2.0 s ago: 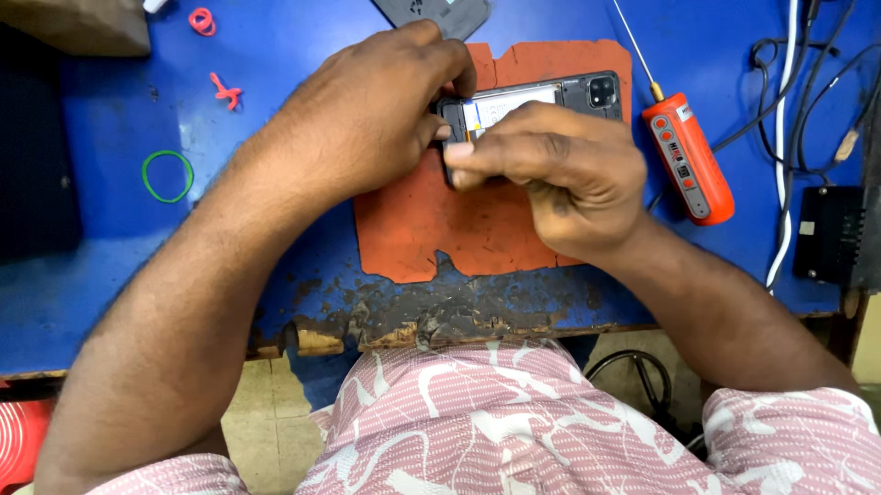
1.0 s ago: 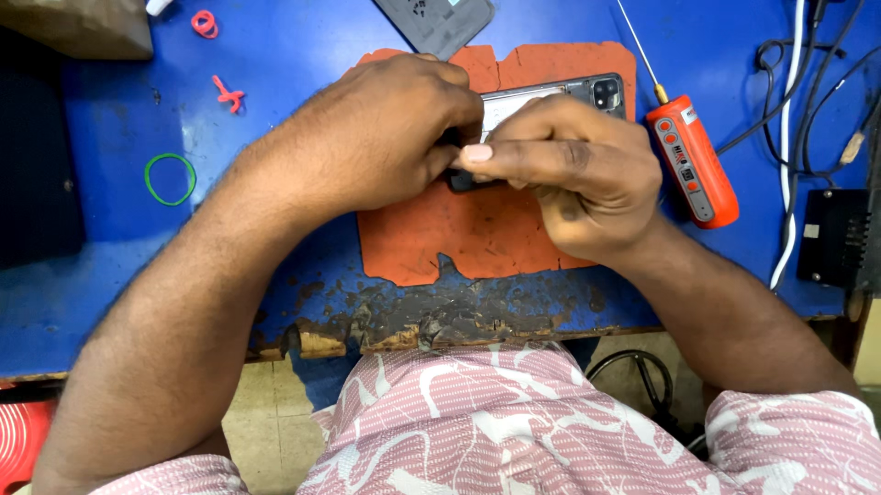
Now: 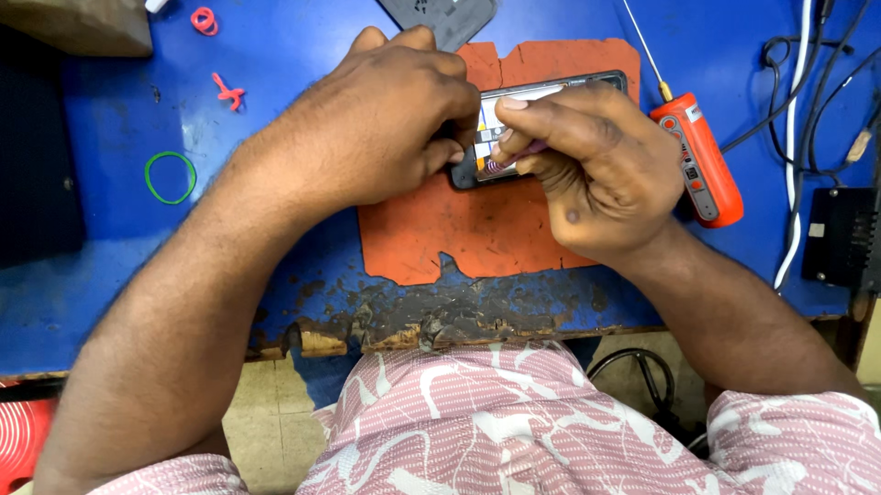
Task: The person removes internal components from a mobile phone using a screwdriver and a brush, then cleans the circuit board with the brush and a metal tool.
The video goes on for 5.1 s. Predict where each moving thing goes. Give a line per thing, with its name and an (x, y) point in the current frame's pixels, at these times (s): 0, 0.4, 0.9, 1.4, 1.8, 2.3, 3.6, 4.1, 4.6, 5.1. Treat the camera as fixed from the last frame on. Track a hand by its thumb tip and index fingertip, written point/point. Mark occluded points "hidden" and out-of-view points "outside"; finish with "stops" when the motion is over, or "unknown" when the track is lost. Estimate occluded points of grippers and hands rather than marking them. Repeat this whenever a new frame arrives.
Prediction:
purple precision screwdriver: (520, 151) (512, 159) (479, 170) (499, 165) (544, 149) (584, 131) (503, 165) (489, 168) (477, 170) (466, 172)
left hand: (448, 155)/(451, 146) (451, 157)/(456, 143) (452, 157)/(456, 145) (449, 158)/(453, 149) (457, 177)/(464, 165) (470, 168)/(467, 152) outside/(367, 14) unknown
right hand: (514, 137)/(512, 105) (499, 157)/(501, 124) (514, 170)/(478, 164) (525, 157)/(497, 144) (557, 126)/(571, 103) (579, 133)/(624, 85) (498, 153)/(500, 125) (503, 179)/(452, 184) (495, 168)/(442, 166) (484, 169)/(448, 161)

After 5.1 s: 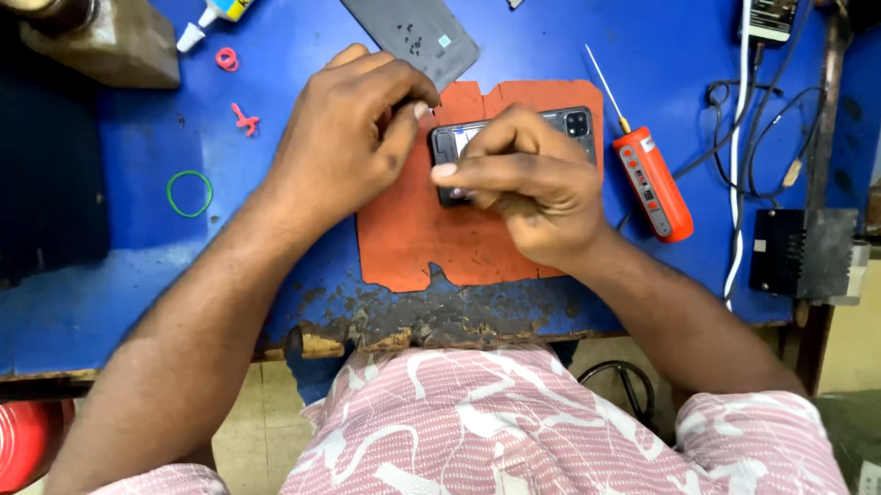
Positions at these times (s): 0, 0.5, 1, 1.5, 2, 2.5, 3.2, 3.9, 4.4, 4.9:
purple precision screwdriver: (460, 191) (464, 198) (467, 204) (538, 165) (501, 168) (492, 170) (477, 170) (485, 167) (476, 170) (508, 164)
left hand: (419, 113)/(425, 104) (433, 166)/(441, 151) (436, 174)/(446, 156) (449, 173)/(453, 155) (394, 66)/(409, 53) (397, 53)/(399, 50) (415, 67)/(418, 54) (447, 160)/(453, 143) (448, 162)/(453, 146) (461, 193)/(468, 166)
right hand: (476, 188)/(444, 180) (491, 199)/(456, 188) (498, 201)/(464, 197) (537, 153)/(546, 129) (507, 153)/(504, 127) (510, 161)/(497, 138) (505, 169)/(466, 162) (495, 165)/(474, 149) (481, 177)/(469, 147) (511, 154)/(514, 120)

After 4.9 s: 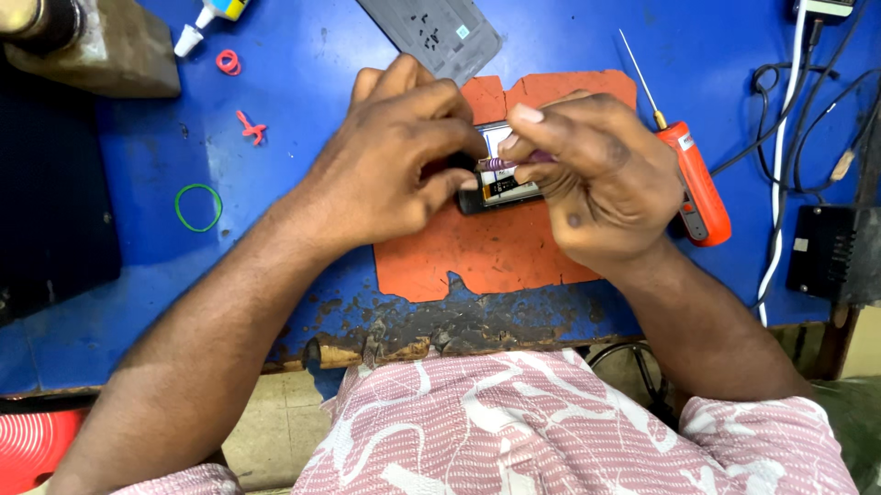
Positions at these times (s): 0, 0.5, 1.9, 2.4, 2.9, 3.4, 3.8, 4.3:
purple precision screwdriver: (518, 161) (530, 134) (499, 148) (501, 145) (489, 149) (508, 150) (525, 149) (527, 107)
left hand: (466, 187)/(474, 158) (425, 84)/(424, 73) (416, 38)/(413, 35) (413, 40)/(413, 27) (449, 149)/(455, 129) (455, 152)/(458, 127) (465, 167)/(469, 140) (415, 43)/(416, 31)
right hand: (521, 148)/(526, 114) (524, 126)/(539, 81) (503, 145)/(482, 123) (507, 140)/(488, 118) (498, 154)/(486, 123) (499, 144)/(494, 111) (528, 135)/(531, 103) (511, 103)/(529, 48)

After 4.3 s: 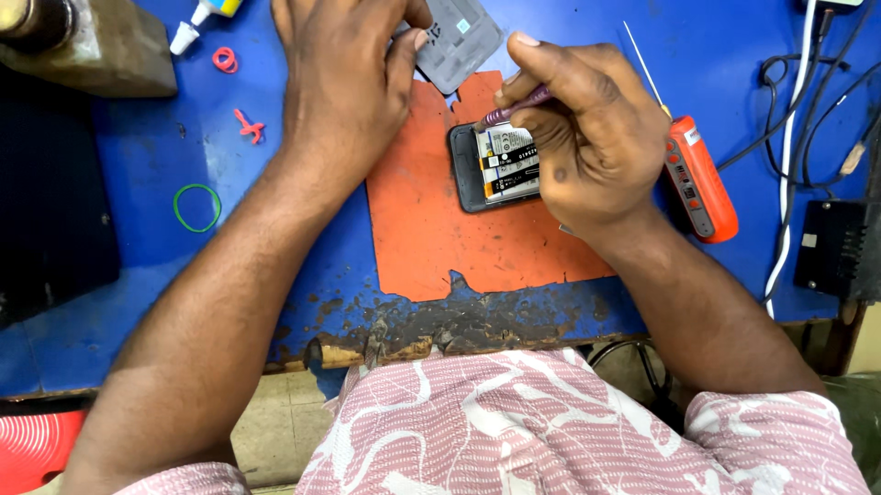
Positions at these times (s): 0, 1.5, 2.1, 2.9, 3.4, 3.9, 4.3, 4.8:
purple precision screwdriver: (523, 103) (482, 114) (488, 119) (532, 97) (511, 110) (470, 132) (472, 126) (475, 119)
left hand: (413, 42)/(414, 30) (448, 141)/(453, 115) (446, 140)/(448, 125) (434, 83)/(428, 69) (409, 38)/(407, 34) (420, 40)/(409, 36) (416, 40)/(417, 26) (435, 151)/(460, 95)
right hand: (508, 99)/(524, 44) (511, 103)/(481, 78) (488, 110)/(481, 80) (511, 96)/(533, 40) (497, 102)/(504, 52) (494, 124)/(465, 118) (490, 110)/(448, 91) (482, 107)/(459, 85)

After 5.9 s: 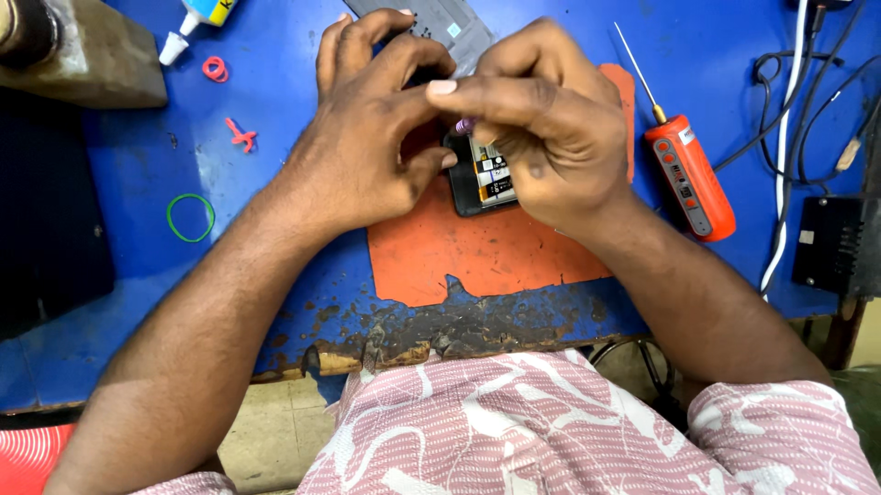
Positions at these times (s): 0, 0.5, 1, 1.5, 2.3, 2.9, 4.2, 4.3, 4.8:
black smartphone with back removed: (533, 157) (535, 158) (536, 155) (536, 155) (508, 162) (445, 93) (128, 341) (134, 349) (139, 319)
purple precision screwdriver: (464, 124) (467, 125) (571, 84) (651, 38) (655, 102) (551, 125) stops
left hand: (444, 161)/(453, 105) (445, 163)/(452, 115) (436, 110)/(428, 97) (415, 50)/(426, 17) (487, 222)/(480, 121) (388, 152)/(393, 136) outside outside outside
right hand: (466, 124)/(448, 83) (470, 118)/(458, 86) (562, 68)/(586, 29) (647, 59)/(627, 18) (642, 47)/(651, 9) (443, 148)/(431, 97) (144, 363)/(156, 307) (140, 365)/(163, 313) (151, 310)/(172, 306)

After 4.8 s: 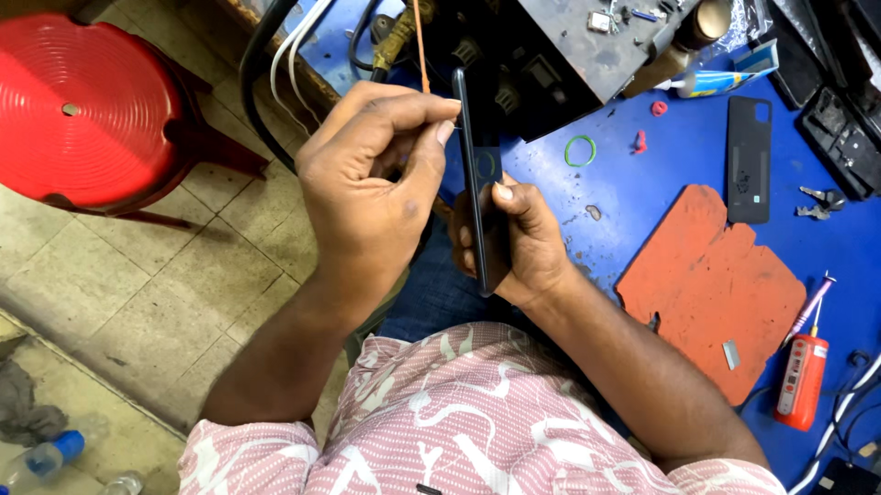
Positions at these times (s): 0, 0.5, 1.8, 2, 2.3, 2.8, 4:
black smartphone with back removed: (480, 182) (480, 186) (643, 259) (685, 290) (763, 286) (787, 271) (756, 196)
SIM ejector pin on orange cord: (452, 125) (455, 131) (547, 124) hidden hidden hidden hidden
left hand: (444, 122)/(449, 109) (442, 129)/(448, 115) (551, 193)/(567, 175) (662, 233)/(674, 229) (767, 227)/(769, 218) (778, 204)/(789, 209) (758, 179)/(748, 122)
right hand: (500, 186)/(468, 188) (501, 189)/(471, 190) (626, 282)/(634, 237) (654, 308)/(664, 274) (723, 299)/(740, 278) (777, 282)/(778, 257) (738, 278)/(786, 245)

